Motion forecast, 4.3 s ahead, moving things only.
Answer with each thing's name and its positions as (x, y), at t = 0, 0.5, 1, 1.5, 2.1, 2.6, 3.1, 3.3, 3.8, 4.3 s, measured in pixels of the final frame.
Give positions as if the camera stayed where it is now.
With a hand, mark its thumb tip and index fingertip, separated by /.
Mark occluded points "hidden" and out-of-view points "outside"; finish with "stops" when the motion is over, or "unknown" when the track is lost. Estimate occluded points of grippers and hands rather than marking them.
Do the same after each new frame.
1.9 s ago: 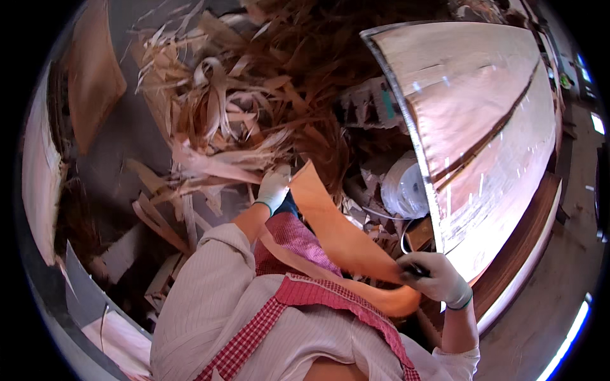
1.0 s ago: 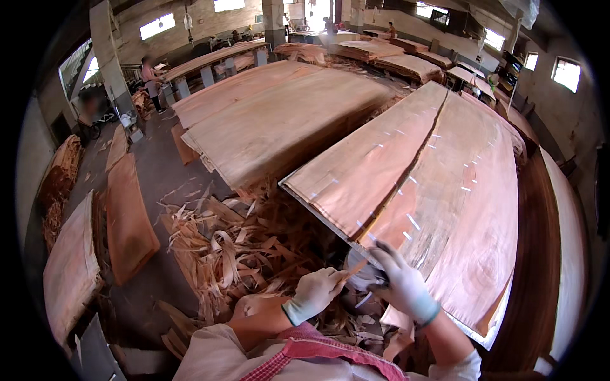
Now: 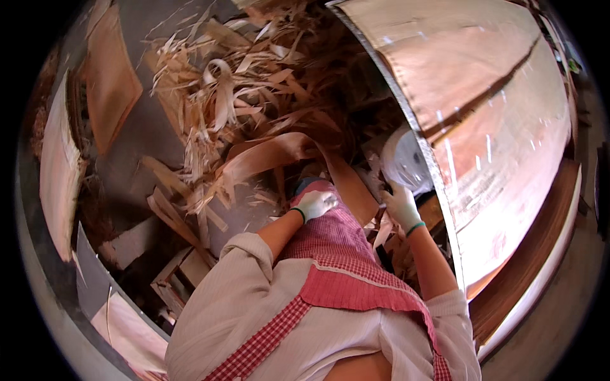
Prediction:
long orange veneer strip with a knot: (291, 146) (291, 146) (310, 152) (391, 189) (495, 355) (547, 236) (496, 179) (488, 179) (511, 186) (511, 185)
small black knife: (386, 186) (367, 230) (362, 214) (406, 257) outside (555, 240) (415, 261) (409, 245) (424, 266) (437, 211)
left hand: (333, 203)/(329, 198) (307, 154)/(308, 157) (327, 159)/(326, 160) (386, 259)/(394, 232) (464, 341)/(495, 328) (553, 212)/(550, 211) (504, 154)/(502, 149) (493, 149)/(494, 140) (459, 220)/(467, 220) (456, 220)/(466, 226)
right hand: (384, 193)/(386, 184) (362, 230)/(363, 231) (358, 215)/(356, 219) (416, 251)/(413, 250) (493, 378)/(487, 380) (553, 234)/(555, 234) (417, 251)/(414, 253) (410, 237)/(408, 238) (424, 264)/(422, 265) (437, 222)/(441, 220)

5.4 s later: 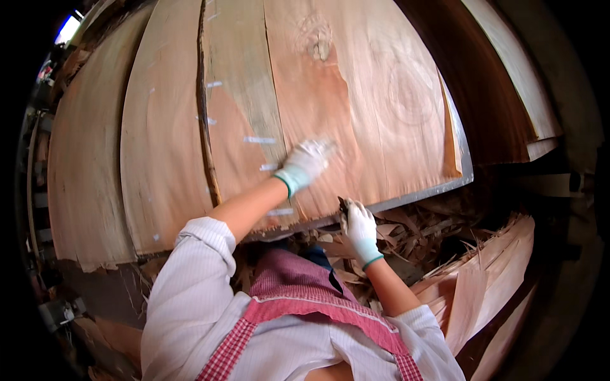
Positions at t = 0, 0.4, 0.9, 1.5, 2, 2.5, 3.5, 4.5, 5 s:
long orange veneer strip with a knot: (310, 81) (307, 72) (307, 72) (307, 72) (307, 72) (288, 42) (510, 145) (470, 316) (468, 299)
small black knife: (343, 207) (312, 101) (317, 245) (327, 106) (380, 129) (307, 36) hidden (468, 345) (468, 316)
left hand: (325, 161)/(333, 144) (297, 79)/(308, 67) (309, 84)/(312, 69) (303, 93)/(307, 66) (313, 111)/(316, 109) (321, 129)/(321, 123) (417, 235)/(413, 221) (452, 331)/(445, 334) (394, 271)/(392, 271)
right hand: (344, 214)/(349, 200) (310, 107)/(317, 113) (317, 248)/(323, 248) (328, 116)/(334, 117) (367, 138)/(374, 137) (307, 52)/(312, 53) (563, 229)/(563, 217) (467, 349)/(472, 344) (470, 307)/(465, 307)

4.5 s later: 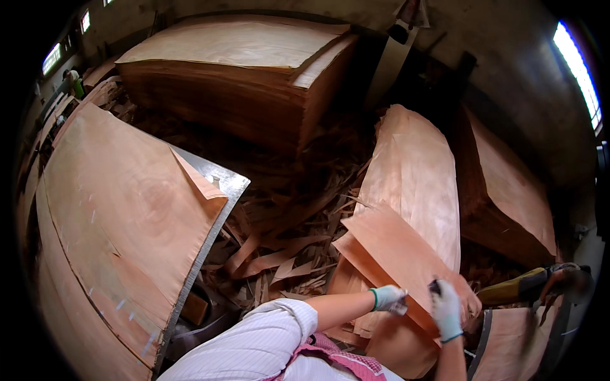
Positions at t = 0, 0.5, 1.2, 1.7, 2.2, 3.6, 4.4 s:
long orange veneer strip with a knot: (405, 262) (376, 258) hidden hidden (340, 272) (340, 272) hidden
small black knife: (435, 288) (398, 267) (213, 311) (215, 317) (225, 321) (212, 300) (149, 254)
white paper tape strip: hidden hidden (193, 329) (190, 342) (213, 285) (196, 333) (130, 277)
left hand: (407, 290)/(405, 299) (269, 311)/(273, 311) (191, 333)/(191, 331) (220, 326)/(217, 323) (218, 332)/(218, 331) (196, 342)/(199, 341) (117, 285)/(114, 284)
right hand: (438, 292)/(437, 282) (387, 260)/(386, 265) (211, 312)/(211, 313) (218, 317)/(206, 314) (230, 321)/(218, 317) (210, 304)/(206, 299) (149, 264)/(153, 264)

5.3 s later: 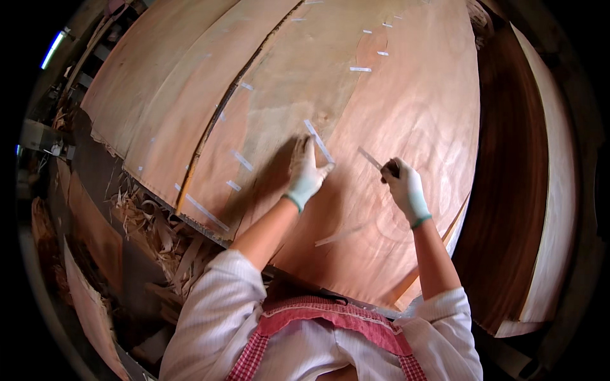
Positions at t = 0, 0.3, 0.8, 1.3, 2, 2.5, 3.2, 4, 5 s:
small black knife: (390, 170) (345, 265) (308, 283) (330, 268) (293, 163) (329, 154) (377, 228) (402, 286) (199, 147)
large taped veneer sheet: (310, 76) (310, 76) (310, 76) (310, 76) (310, 76) (310, 76) (310, 76) (308, 75) (320, 64)
long thin wooden stick: (236, 81) (236, 81) (236, 81) (236, 81) (236, 81) (236, 81) (236, 81) (236, 81) (252, 59)
pointed leaf-shaped veneer patch: (281, 190) (281, 190) (281, 190) (281, 190) (281, 190) (281, 190) (281, 190) (281, 190) (266, 196)
white paper tape strip: (370, 158) (306, 260) (261, 267) (271, 242) (276, 246) (276, 246) (276, 246) (276, 246) (196, 220)
left hand: (338, 170)/(317, 141) (274, 225)/(278, 224) (243, 240)/(245, 236) (237, 201)/(230, 196) (282, 186)/(280, 163) (280, 186)/(279, 166) (314, 207)/(313, 209) (196, 204)/(193, 204) (172, 193)/(166, 184)
right hand: (383, 169)/(385, 169) (332, 265)/(335, 263) (292, 281)/(296, 281) (319, 269)/(322, 271) (286, 170)/(291, 166) (328, 162)/(331, 161) (368, 235)/(377, 231) (396, 281)/(394, 280) (189, 146)/(192, 149)

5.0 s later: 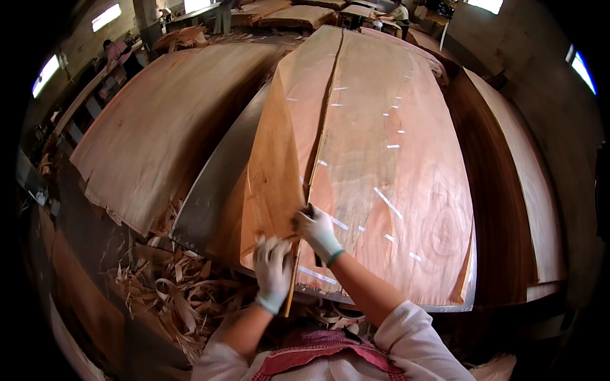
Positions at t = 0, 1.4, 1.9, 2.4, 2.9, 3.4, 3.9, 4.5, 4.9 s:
small black knife: (307, 211) (412, 252) (413, 257) (427, 261) (517, 247) (552, 281) (566, 276) hidden hidden
large taped veneer sheet: (367, 143) (413, 163) (415, 173) (422, 178) (459, 183) (513, 197) (538, 197) (540, 211) (543, 211)
long thin wooden stick: (319, 138) (400, 296) (404, 299) (411, 311) (497, 293) (556, 291) (570, 281) hidden hidden
pointed leaf-shaped veneer patch: (367, 243) hidden hidden (377, 234) hidden hidden hidden hidden (551, 250)
small tan veneer scrap: hidden (303, 239) (290, 243) (245, 259) (255, 274) stops
left hand: (288, 255)/(286, 246) (311, 258)/(292, 242) (247, 276)/(249, 269) (250, 252)/(235, 239) (395, 299)/(394, 295) (463, 283)/(467, 280) (513, 259)/(510, 253) (535, 246)/(534, 240) (546, 260)/(544, 254)
right hand: (297, 210)/(296, 214) (402, 246)/(403, 254) (403, 253)/(407, 263) (417, 257)/(420, 265) (511, 245)/(506, 250) (565, 251)/(562, 247) (575, 252)/(573, 252) (570, 252)/(570, 255) (568, 257)/(569, 259)

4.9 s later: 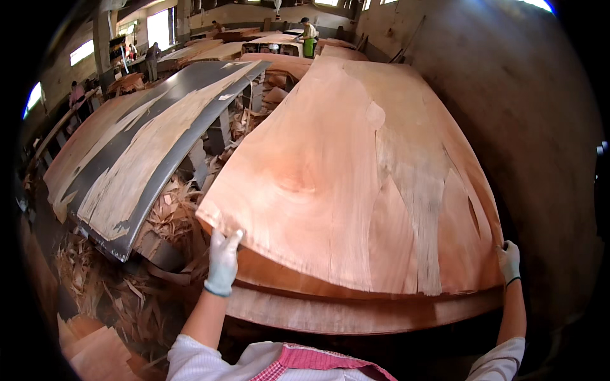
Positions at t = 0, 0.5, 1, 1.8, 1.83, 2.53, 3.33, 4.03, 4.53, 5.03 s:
large taped veneer sheet: (362, 162) (391, 175) (377, 189) (382, 212) (383, 212) (415, 198) (444, 209) (442, 204) (421, 198) (377, 203)
long thin wooden stick: hidden hidden hidden (483, 278) (484, 278) (496, 285) (510, 293) (528, 277) (506, 187) (401, 190)
pointed leaf-shaped veneer patch: (393, 233) hidden hidden (413, 251) (413, 251) hidden hidden hidden hidden hidden
left hand: (239, 234)/(234, 218) (253, 245)/(245, 234) (239, 261)/(235, 262) (230, 264)/(221, 262) (229, 264)/(220, 262) (309, 283)/(297, 272) (300, 279)/(289, 269) (296, 277)/(285, 268) (304, 278)/(291, 267) (303, 295)/(291, 279)
right hand: (497, 247)/(502, 251) (502, 239)/(506, 236) (491, 249)/(495, 246) (478, 259)/(482, 257) (478, 259)/(482, 257) (485, 294)/(487, 296) (510, 305)/(513, 307) (526, 283)/(528, 286) (518, 248)/(520, 251) (401, 278)/(401, 281)

